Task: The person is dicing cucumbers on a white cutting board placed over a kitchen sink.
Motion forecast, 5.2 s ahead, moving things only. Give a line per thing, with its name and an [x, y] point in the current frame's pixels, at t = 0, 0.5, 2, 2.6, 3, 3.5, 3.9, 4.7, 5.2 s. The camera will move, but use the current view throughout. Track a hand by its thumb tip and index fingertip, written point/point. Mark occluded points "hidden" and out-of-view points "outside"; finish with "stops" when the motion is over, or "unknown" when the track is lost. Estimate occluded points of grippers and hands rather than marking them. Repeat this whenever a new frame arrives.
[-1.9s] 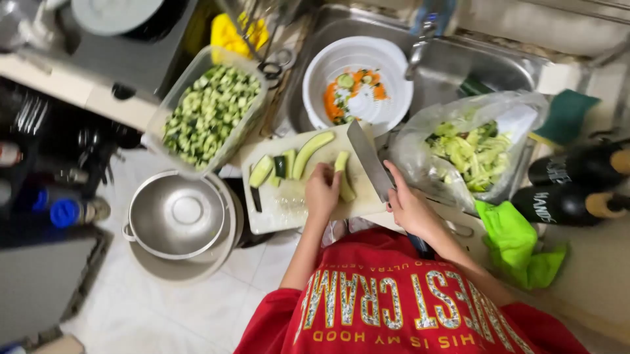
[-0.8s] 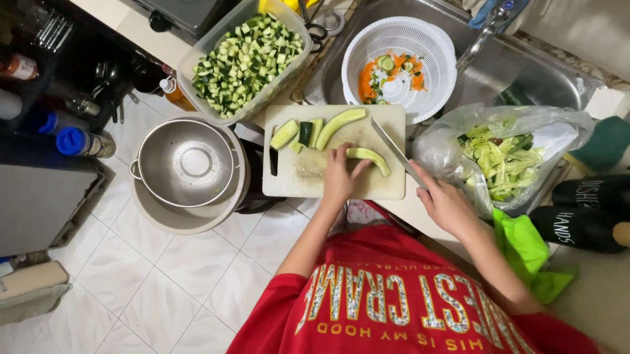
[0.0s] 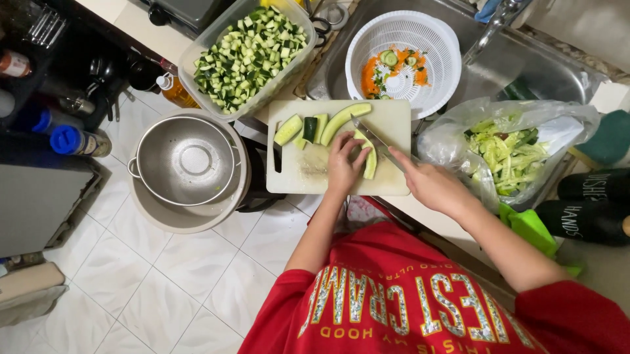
large kitchen knife with black handle: [386, 148] [379, 145] [386, 151] [388, 167] [390, 169] [402, 186] [424, 209] [410, 172] [390, 162]
long cucumber strip: [368, 152] [369, 153] [368, 159] [371, 158] [371, 158] [372, 155] [376, 152] [387, 132] [385, 138]
long curved cucumber strip: [340, 118] [340, 118] [340, 118] [340, 118] [340, 118] [340, 118] [340, 118] [344, 139] [350, 156]
left hand: [370, 148]/[362, 142] [369, 148]/[362, 142] [371, 167]/[364, 141] [374, 166]/[364, 141] [378, 166]/[365, 142] [380, 165]/[365, 143] [388, 164]/[374, 139] [326, 152]/[335, 134] [350, 161]/[340, 143]
right hand: [410, 180]/[394, 155] [407, 176]/[389, 154] [403, 173]/[390, 158] [403, 194]/[390, 168] [405, 196]/[388, 170] [418, 219]/[405, 194] [445, 234]/[435, 207] [427, 198]/[414, 178] [410, 191]/[398, 175]

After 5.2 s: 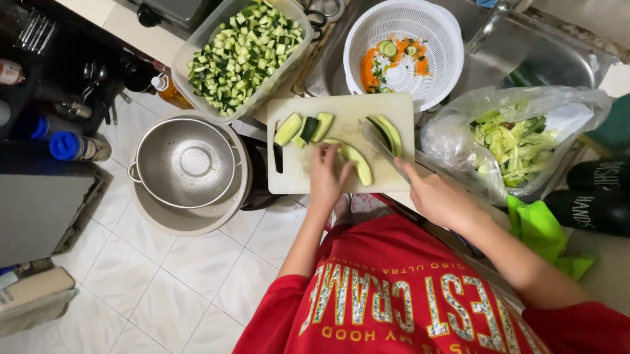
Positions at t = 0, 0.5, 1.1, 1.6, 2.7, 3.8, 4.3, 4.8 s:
large kitchen knife with black handle: [394, 162] [367, 148] [363, 151] [362, 147] [385, 167] [427, 215] [431, 178] [418, 181]
long curved cucumber strip: [352, 156] [359, 148] [356, 148] [357, 149] [364, 148] [375, 151] [379, 139] [371, 129]
left hand: [353, 161]/[341, 142] [372, 160]/[355, 138] [369, 162]/[353, 140] [369, 161]/[353, 141] [381, 179]/[353, 133] [382, 173]/[368, 133] [395, 142]/[378, 122] [380, 139]/[376, 122]
right hand: [416, 193]/[403, 176] [394, 179]/[374, 158] [387, 172]/[364, 151] [388, 170]/[365, 150] [406, 195]/[385, 169] [451, 245]/[437, 215] [440, 208]/[431, 183] [427, 211]/[420, 186]

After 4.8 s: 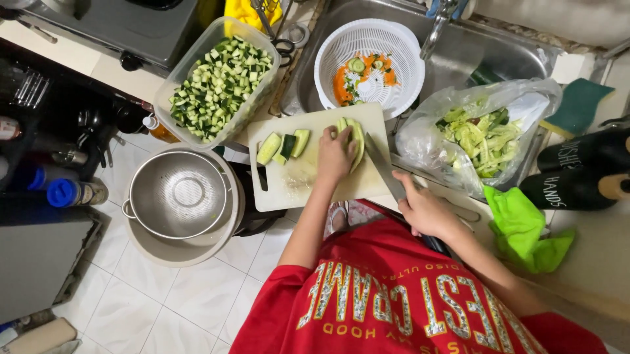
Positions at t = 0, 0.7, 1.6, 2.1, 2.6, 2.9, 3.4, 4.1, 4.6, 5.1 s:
large kitchen knife with black handle: [390, 177] [373, 156] [357, 150] [356, 155] [349, 155] [347, 156] [352, 155] [347, 154] [343, 155] [345, 167]
long cucumber strip: [355, 141] [348, 157] [340, 156] [338, 158] [336, 159] [334, 159] [336, 158] [334, 161] [332, 163] [329, 165]
long curved cucumber strip: [345, 136] [338, 154] [331, 155] [328, 156] [328, 158] [325, 158] [331, 161] [328, 163] [326, 165] [323, 165]
left hand: [355, 145]/[349, 129] [350, 173]/[355, 153] [355, 165]/[352, 152] [349, 167]/[344, 154] [345, 170]/[338, 158] [344, 168]/[336, 158] [337, 169]/[330, 155] [341, 170]/[333, 160] stops
right hand: [400, 204]/[393, 183] [387, 190]/[378, 169] [378, 181]/[365, 160] [376, 191]/[365, 171] [369, 188]/[359, 168] [369, 192]/[359, 172] [370, 190]/[361, 169] [367, 182]/[357, 162] [367, 180]/[353, 162] [367, 197]/[355, 178]

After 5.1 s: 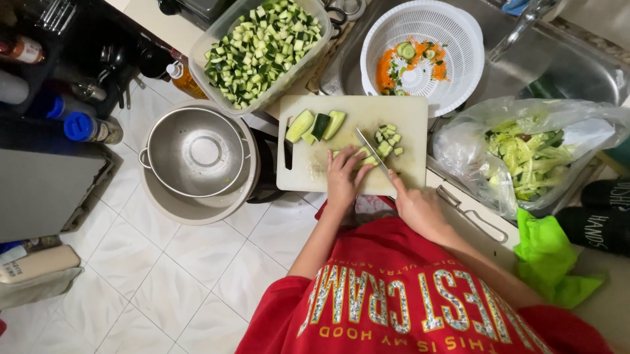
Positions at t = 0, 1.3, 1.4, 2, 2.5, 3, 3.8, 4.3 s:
large kitchen knife with black handle: [381, 163] [375, 165] [375, 166] [370, 165] [370, 164] [363, 178] [353, 176] [357, 167]
left hand: [373, 167]/[365, 154] [368, 169]/[360, 157] [367, 168]/[361, 158] [364, 170]/[356, 159] [363, 172]/[351, 157] [346, 172]/[345, 168] [342, 176]/[338, 170] [349, 170]/[345, 165]
right hand: [398, 199]/[389, 177] [391, 202]/[382, 179] [392, 202]/[382, 178] [389, 199]/[379, 178] [390, 190]/[379, 169] [384, 208]/[373, 189] [378, 207]/[363, 186] [387, 201]/[373, 179]

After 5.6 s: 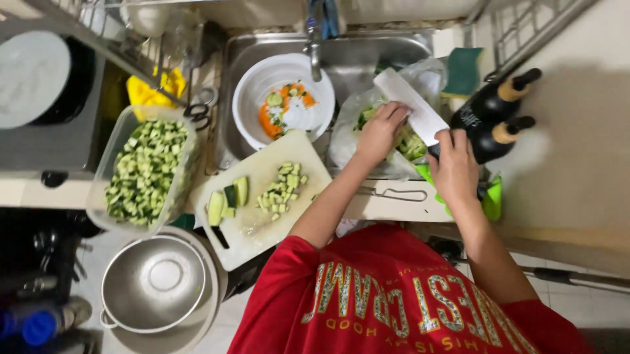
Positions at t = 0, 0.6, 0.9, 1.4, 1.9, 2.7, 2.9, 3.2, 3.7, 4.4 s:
large kitchen knife with black handle: [421, 116] [358, 146] [316, 172] [312, 184] [300, 203] [197, 189] [183, 177] [276, 161] [294, 190] [226, 184]
pile of diced cucumber: [282, 189] [282, 189] [282, 189] [278, 183] [274, 181] [165, 165] [130, 170] hidden hidden hidden
small handful of cucumber cubes: hidden hidden hidden hidden hidden [238, 212] [238, 212] [238, 212] [254, 199] [175, 186]
left hand: [405, 118]/[407, 114] [311, 154]/[310, 133] [297, 225]/[248, 182] [317, 209]/[264, 175] [287, 180]/[268, 170] [163, 156]/[154, 154] [117, 163]/[107, 159] [197, 190]/[179, 172] [278, 211]/[246, 189] [210, 181]/[177, 166]
right hand: [429, 159]/[440, 139] [386, 178]/[385, 166] [341, 194]/[338, 180] [336, 208]/[331, 192] [318, 217]/[311, 202] [217, 193]/[202, 179] [211, 185]/[197, 171] [301, 182]/[300, 163] [322, 202]/[315, 188] [253, 194]/[244, 180]

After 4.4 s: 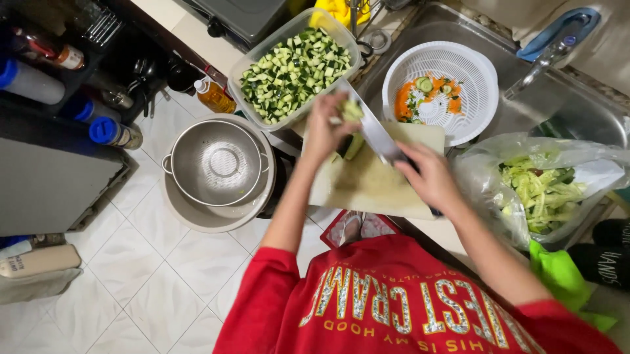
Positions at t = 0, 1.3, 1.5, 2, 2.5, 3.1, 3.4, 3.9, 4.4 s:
large kitchen knife with black handle: [379, 138] [420, 176] [417, 176] [400, 179] [392, 164] [403, 187] [393, 165] [386, 158] [383, 152]
short dark-skinned cucumber piece: [344, 146] [390, 170] [390, 173] [390, 173] [390, 171] [399, 160] stops
short pale cucumber piece: [354, 147] [354, 147] [354, 147] [354, 147] [354, 147] [364, 147] [378, 156] stops
left hand: [363, 124]/[347, 92] [396, 163]/[393, 158] [386, 170]/[385, 161] [391, 181]/[386, 161] [392, 180]/[386, 160] [369, 161]/[364, 144] [381, 167]/[372, 147] [380, 162]/[371, 145] [376, 164]/[370, 148]
right hand: [397, 163]/[396, 145] [427, 207]/[429, 204] [422, 209]/[425, 179] [409, 214]/[407, 184] [401, 202]/[397, 176] [416, 223]/[409, 197] [404, 200]/[399, 173] [396, 197]/[392, 172] [397, 186]/[391, 161]

